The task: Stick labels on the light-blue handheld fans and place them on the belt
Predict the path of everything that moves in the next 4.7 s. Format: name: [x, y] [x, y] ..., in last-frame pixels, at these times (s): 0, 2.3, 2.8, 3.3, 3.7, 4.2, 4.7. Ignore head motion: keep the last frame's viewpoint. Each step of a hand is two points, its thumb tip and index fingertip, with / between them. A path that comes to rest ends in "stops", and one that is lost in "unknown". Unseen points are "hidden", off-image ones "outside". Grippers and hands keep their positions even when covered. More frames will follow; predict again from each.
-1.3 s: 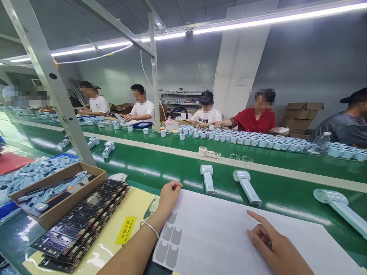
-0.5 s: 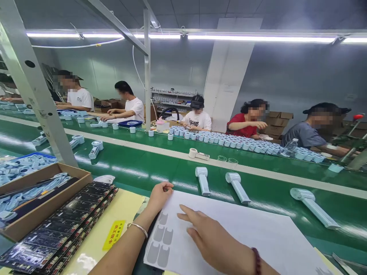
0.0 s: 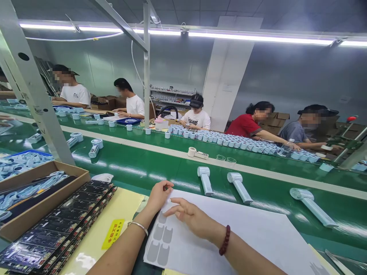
light-blue handheld fan: [95, 148] [127, 144] [167, 178] [192, 258] outside [184, 274] [183, 265]
grey sticker label: [162, 218] hidden hidden outside outside outside outside
left hand: [174, 185]/[173, 187] [121, 141]/[121, 142] [148, 193]/[158, 176] [177, 225]/[184, 221] [177, 232]/[175, 232] [175, 230]/[174, 232] [174, 229]/[172, 230]
right hand: [177, 215]/[168, 201] [207, 210]/[205, 198] [208, 207]/[205, 194] outside/[216, 246] outside/[195, 251] outside/[189, 250] outside/[186, 250]

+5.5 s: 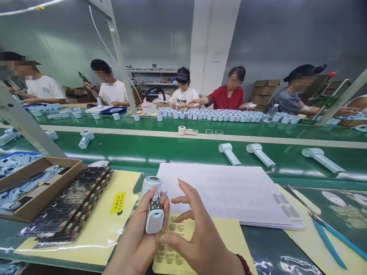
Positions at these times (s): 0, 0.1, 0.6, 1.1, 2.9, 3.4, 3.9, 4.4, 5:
light-blue handheld fan: [154, 204] [149, 205] [152, 223] [153, 216] [150, 146] [156, 148] stops
light-blue handheld fan: [85, 139] [85, 139] [85, 139] [85, 139] [85, 139] [85, 139] [97, 134] [125, 121] [169, 198]
grey sticker label: [154, 223] [152, 233] hidden hidden hidden hidden hidden hidden hidden
grey sticker label: [162, 196] [162, 196] [162, 196] [162, 196] [162, 196] [163, 193] [165, 190] [167, 187] [174, 227]
left hand: [156, 194]/[159, 191] [155, 198]/[158, 194] [167, 227]/[164, 214] [159, 206]/[160, 200] [150, 145]/[149, 145] [115, 137]/[111, 137] unknown
right hand: [167, 230]/[178, 183] [179, 216]/[181, 194] [186, 218]/[187, 223] [170, 226]/[176, 230] [171, 200]/[161, 194] unknown

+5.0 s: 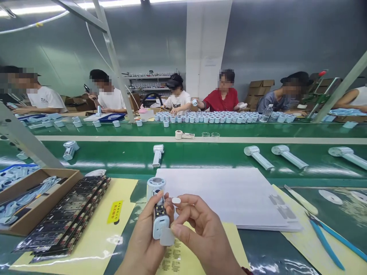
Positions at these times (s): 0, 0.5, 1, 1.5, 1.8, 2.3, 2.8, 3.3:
light-blue handheld fan: [159, 208] [154, 214] [153, 212] [154, 219] [147, 223] [147, 234] [152, 215] [153, 209]
grey sticker label: [166, 236] [158, 234] [158, 231] [152, 243] hidden hidden hidden hidden
left hand: [163, 195]/[164, 194] [164, 195]/[159, 199] [162, 195]/[158, 198] [159, 204]/[163, 201] [161, 220]/[161, 210] [164, 235]/[162, 221] [153, 204]/[154, 201] [152, 201]/[156, 194]
right hand: [169, 229]/[175, 205] [159, 230]/[167, 213] [159, 230]/[169, 205] [181, 210]/[185, 186] [183, 228]/[184, 233] [182, 230]/[186, 238] [156, 236]/[162, 239] [161, 224]/[162, 228]

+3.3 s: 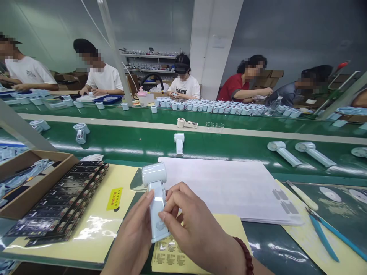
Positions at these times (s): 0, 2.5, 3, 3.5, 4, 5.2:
light-blue handheld fan: [157, 201] [153, 141] stops
light-blue handheld fan: [81, 133] [99, 124] [143, 167] [166, 202] [161, 204] [163, 208]
grey sticker label: hidden hidden [168, 212] [167, 219] [163, 217] [162, 221]
left hand: [155, 192]/[159, 184] [110, 131]/[110, 126] [142, 166]/[151, 163] [167, 182]/[167, 185] [164, 183]/[164, 186] [163, 190]/[166, 188]

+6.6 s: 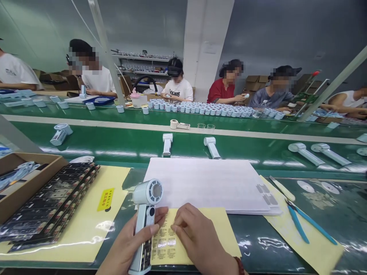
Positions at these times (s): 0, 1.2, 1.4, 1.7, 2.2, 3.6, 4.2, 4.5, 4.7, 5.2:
light-blue handheld fan: [145, 223] [150, 200] [150, 198] [150, 194] [130, 154] [150, 143] stops
light-blue handheld fan: [60, 134] [60, 134] [60, 134] [60, 134] [60, 134] [83, 128] [107, 136] [126, 171] [144, 181] [161, 192]
grey sticker label: hidden hidden hidden hidden [145, 190] hidden [154, 183] [165, 207] [168, 216] [156, 215]
small clear printed label: [171, 231] [150, 221] [149, 219] [150, 215] hidden hidden hidden hidden hidden hidden
left hand: [161, 220]/[161, 209] [144, 186]/[152, 183] [144, 186]/[152, 182] [154, 202]/[157, 181] [138, 161]/[135, 155] [93, 127]/[95, 131] [116, 149]/[131, 150] [145, 188]/[149, 177] [144, 179]/[156, 177] [158, 182]/[156, 180]
right hand: [178, 225]/[177, 233] [154, 218]/[157, 223] [154, 216]/[156, 221] [153, 210]/[155, 215] [159, 192]/[154, 177] [146, 192]/[151, 177] [154, 176]/[160, 164] [168, 197]/[174, 176] [171, 208]/[177, 183] [161, 215]/[168, 189]

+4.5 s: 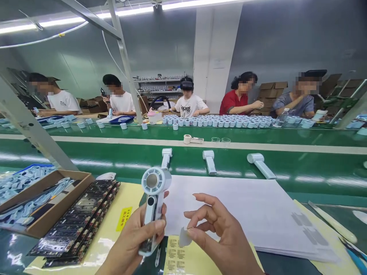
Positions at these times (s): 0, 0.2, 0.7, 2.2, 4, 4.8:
light-blue handheld fan: [153, 209] [164, 212] [176, 226] [176, 231] [173, 222] hidden
grey sticker label: [185, 238] [189, 250] [175, 247] [173, 248] hidden hidden
left hand: [163, 213]/[166, 199] [162, 201]/[173, 198] [175, 204]/[173, 202] [170, 211]/[179, 207] [169, 210]/[169, 204] unknown
right hand: [187, 226]/[192, 200] [191, 241]/[196, 208] [181, 248]/[186, 215] [170, 259]/[187, 195] [176, 243]/[178, 251] [162, 255]/[160, 215]

